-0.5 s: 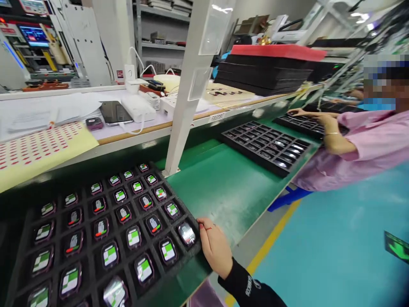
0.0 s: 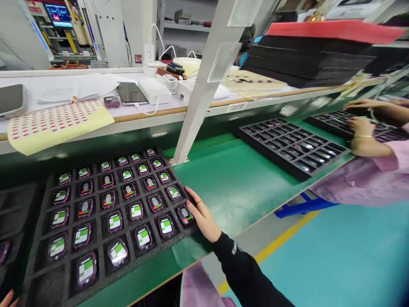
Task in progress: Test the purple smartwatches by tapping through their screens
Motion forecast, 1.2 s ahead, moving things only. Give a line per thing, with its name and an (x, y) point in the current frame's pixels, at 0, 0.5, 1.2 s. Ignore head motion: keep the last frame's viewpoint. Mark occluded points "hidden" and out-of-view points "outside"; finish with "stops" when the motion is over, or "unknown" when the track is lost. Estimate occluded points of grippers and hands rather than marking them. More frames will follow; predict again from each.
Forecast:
black foam tray of lit purple smartwatches: (112, 213) (118, 213) (124, 212)

